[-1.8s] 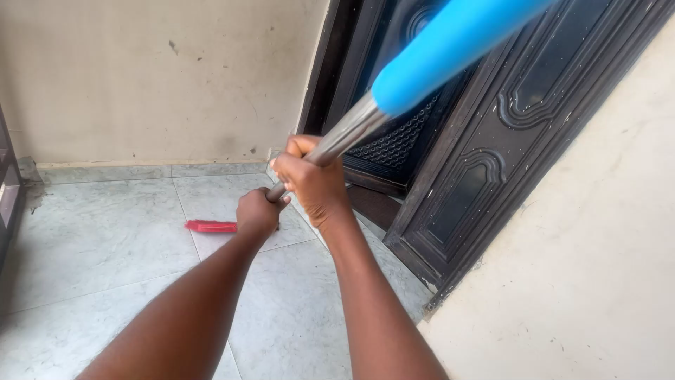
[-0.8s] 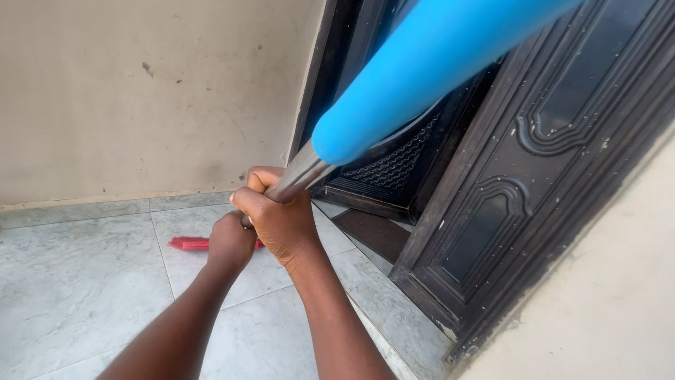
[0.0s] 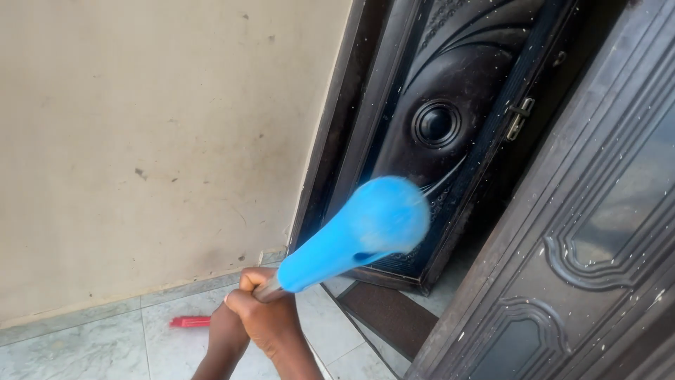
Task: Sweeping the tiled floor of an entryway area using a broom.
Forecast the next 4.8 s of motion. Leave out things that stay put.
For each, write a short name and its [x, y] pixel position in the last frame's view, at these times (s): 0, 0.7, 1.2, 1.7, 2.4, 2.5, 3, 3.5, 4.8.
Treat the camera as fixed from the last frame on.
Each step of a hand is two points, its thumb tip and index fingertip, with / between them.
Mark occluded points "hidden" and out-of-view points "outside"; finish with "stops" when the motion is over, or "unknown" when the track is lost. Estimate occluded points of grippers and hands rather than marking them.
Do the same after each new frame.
red broom with blue-tipped metal handle: [276, 285] [269, 355] [290, 318] [268, 251] [241, 193] [253, 203] [207, 185] [230, 199] [320, 204]
left hand: [255, 302]/[249, 303] [260, 363]/[258, 363] [287, 348]/[272, 347] [273, 319]/[264, 331] [248, 240]/[238, 239] [254, 252]/[243, 247] [205, 205]/[225, 215] [214, 225]/[210, 233] [294, 250]/[289, 250]
right hand: [233, 298]/[253, 309] [220, 340]/[236, 349] [254, 277]/[288, 308] [235, 197]/[270, 225] [218, 137]/[230, 146] [228, 152]/[243, 161] [190, 141]/[207, 160] [214, 151]/[225, 156] [357, 115]/[371, 132]

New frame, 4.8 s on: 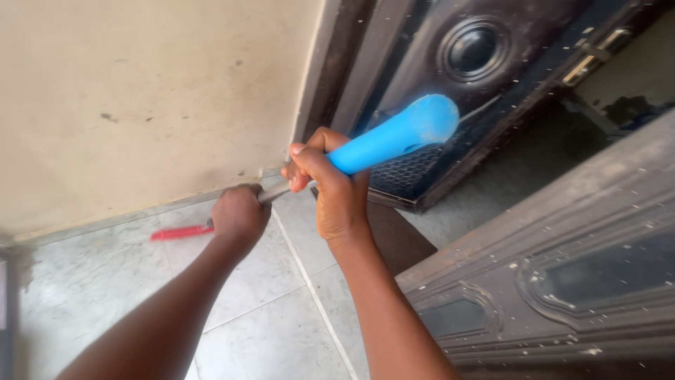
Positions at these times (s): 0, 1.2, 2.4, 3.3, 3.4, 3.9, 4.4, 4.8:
red broom with blue-tipped metal handle: [276, 191] [150, 193] [108, 230] [52, 184] [59, 190] [100, 272] [110, 324] outside
left hand: [264, 204]/[260, 202] [168, 200]/[163, 196] [127, 233]/[120, 224] [100, 224]/[92, 228] [101, 223]/[93, 230] [131, 262]/[124, 254] [136, 290]/[142, 300] [64, 230]/[62, 241]
right hand: [297, 147]/[310, 173] [128, 157]/[157, 184] [61, 194]/[96, 216] outside outside [30, 241]/[70, 270] outside/[57, 363] outside

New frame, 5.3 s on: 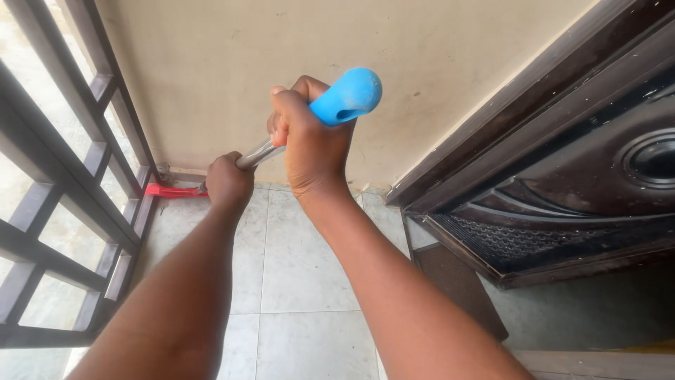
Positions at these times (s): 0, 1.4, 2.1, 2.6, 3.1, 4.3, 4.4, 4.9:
red broom with blue-tipped metal handle: [258, 155] [304, 273] [365, 196] [372, 211] [392, 304] [455, 196] [439, 210] [438, 247]
left hand: [252, 162]/[246, 167] [295, 241]/[282, 256] [332, 197]/[320, 205] [341, 220]/[329, 226] [369, 286]/[359, 280] [413, 199]/[399, 203] [417, 211]/[406, 200] [420, 246]/[413, 231]
right hand: [277, 93]/[302, 123] [352, 293]/[405, 335] [371, 199]/[383, 217] [377, 225]/[391, 247] [446, 327]/[464, 357] [467, 197]/[480, 217] [454, 212]/[472, 233] [450, 266]/[462, 287]

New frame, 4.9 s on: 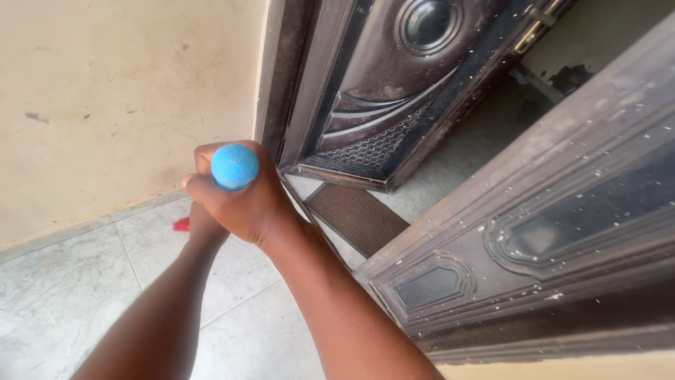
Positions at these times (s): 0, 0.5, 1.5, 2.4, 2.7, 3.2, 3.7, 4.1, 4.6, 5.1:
red broom with blue-tipped metal handle: [232, 175] [251, 208] [260, 193] [275, 256] [301, 236] [282, 247] [269, 224] [317, 255] outside [313, 319]
left hand: [245, 186]/[235, 176] [262, 243]/[255, 241] [216, 174]/[244, 191] [322, 268]/[306, 232] [322, 278]/[306, 259] [256, 215]/[255, 219] [254, 223]/[245, 221] [280, 247]/[273, 249] [373, 348]/[357, 345] [309, 280]/[297, 281]
right hand: [191, 181]/[218, 195] [220, 260]/[242, 267] [229, 180]/[251, 200] [260, 301]/[279, 311] [296, 334]/[314, 354] [251, 291]/[272, 310] [245, 229]/[260, 247] [296, 280]/[308, 303] outside [341, 371]/outside

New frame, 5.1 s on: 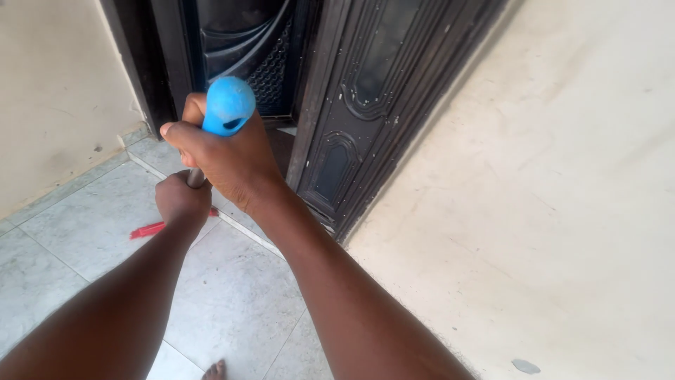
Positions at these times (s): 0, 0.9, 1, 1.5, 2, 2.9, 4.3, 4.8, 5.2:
red broom with blue-tipped metal handle: [197, 176] [221, 197] [238, 201] [189, 166] [148, 121] [195, 175] [136, 260] [197, 270] [231, 329]
left hand: [209, 179]/[201, 185] [231, 205]/[219, 216] [243, 209]/[235, 222] [196, 176]/[198, 177] [137, 155]/[138, 166] [191, 212]/[183, 217] [131, 249]/[125, 245] [186, 270]/[179, 275] [201, 289]/[192, 298]
right hand: [166, 131]/[193, 151] [198, 142]/[223, 158] [217, 138]/[249, 151] [142, 101]/[179, 119] [74, 107]/[103, 117] [164, 196]/[192, 196] [98, 266]/[123, 261] [183, 297]/[199, 295] outside

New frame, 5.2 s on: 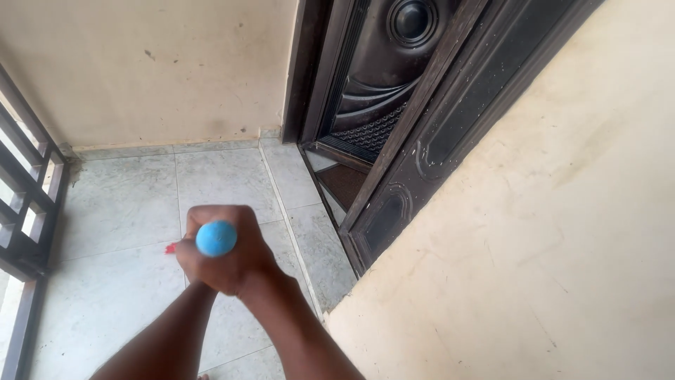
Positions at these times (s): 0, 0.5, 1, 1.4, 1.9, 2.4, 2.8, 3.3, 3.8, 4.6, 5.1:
red broom with blue-tipped metal handle: [214, 239] [187, 177] [170, 146] [161, 122] [164, 129] [185, 169] [221, 219] [188, 184] [96, 104] [26, 105] [39, 136]
left hand: [223, 216]/[215, 219] [192, 186]/[194, 172] [186, 160]/[183, 156] [172, 132]/[172, 125] [174, 139]/[172, 132] [195, 157]/[192, 157] [223, 218]/[217, 223] [155, 218]/[158, 222] [77, 128]/[89, 129] [53, 137]/[50, 124] [66, 162]/[66, 158]
right hand: [188, 246]/[195, 253] [153, 210]/[169, 213] [140, 146]/[148, 145] [133, 129]/[150, 133] [137, 98]/[146, 97] [157, 139]/[171, 142] [189, 210]/[208, 214] [156, 185]/[170, 190] [44, 122]/[66, 121] outside outside/[6, 133]

